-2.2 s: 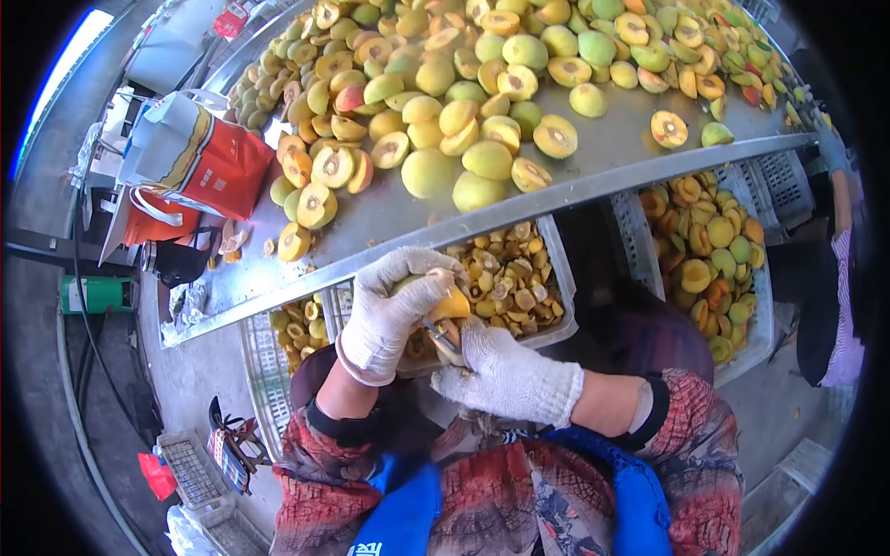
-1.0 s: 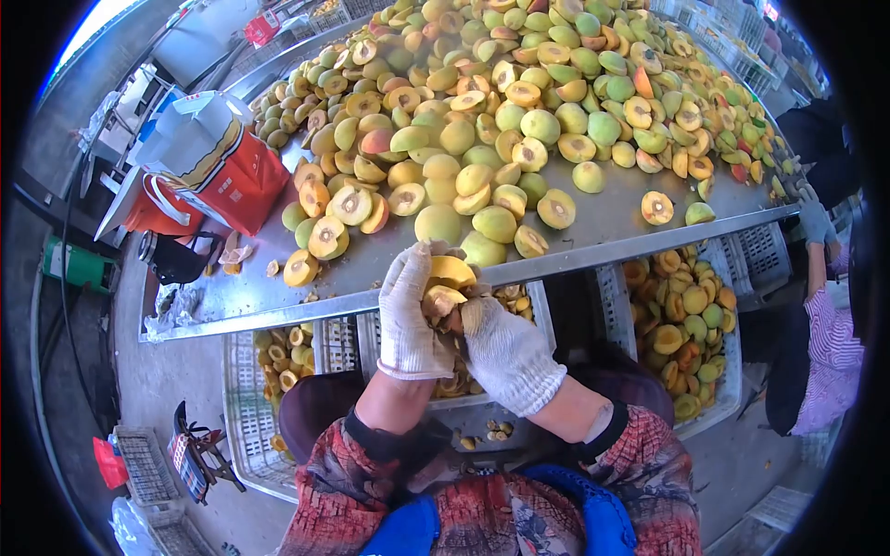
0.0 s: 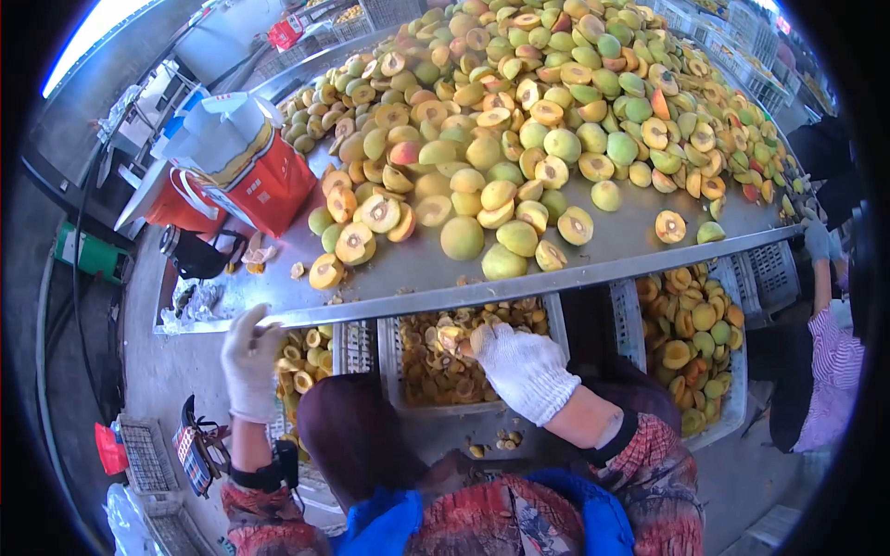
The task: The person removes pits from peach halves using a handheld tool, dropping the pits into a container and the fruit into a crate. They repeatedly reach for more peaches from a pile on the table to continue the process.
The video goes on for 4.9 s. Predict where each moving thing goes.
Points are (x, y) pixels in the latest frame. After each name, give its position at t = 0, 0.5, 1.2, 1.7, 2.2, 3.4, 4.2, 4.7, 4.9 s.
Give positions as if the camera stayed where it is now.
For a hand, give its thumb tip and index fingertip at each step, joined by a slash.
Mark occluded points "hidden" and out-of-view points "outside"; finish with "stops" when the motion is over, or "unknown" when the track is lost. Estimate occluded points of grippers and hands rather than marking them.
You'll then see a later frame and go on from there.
metal pitting tool with wooden handle: (469, 343) (488, 334) (499, 333) (503, 330) (511, 320) (518, 321) hidden hidden hidden
left hand: (276, 333)/(266, 310) (463, 344)/(471, 326) (464, 353)/(486, 330) (460, 345)/(475, 327) (432, 338)/(427, 307) (459, 310)/(450, 297) (463, 308)/(452, 301) unknown
right hand: (489, 354)/(494, 343) (508, 347)/(510, 340) (517, 346)/(520, 343) (509, 350)/(514, 348) (511, 340)/(520, 337) (518, 334)/(534, 324) (528, 346)/(530, 343) unknown

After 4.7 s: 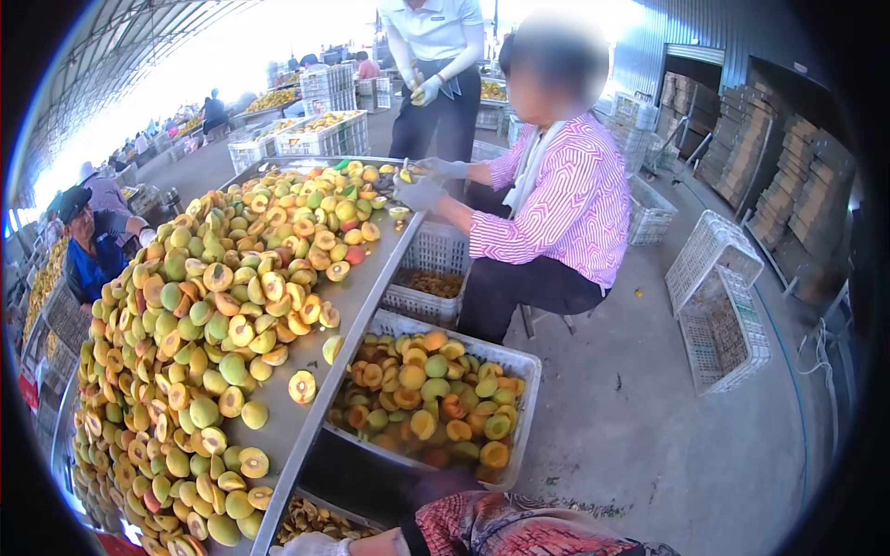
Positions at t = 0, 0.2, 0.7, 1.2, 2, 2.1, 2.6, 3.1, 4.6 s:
large yellow-green peach half: (224, 530) (224, 530) (224, 530) (227, 524) outside outside outside outside outside

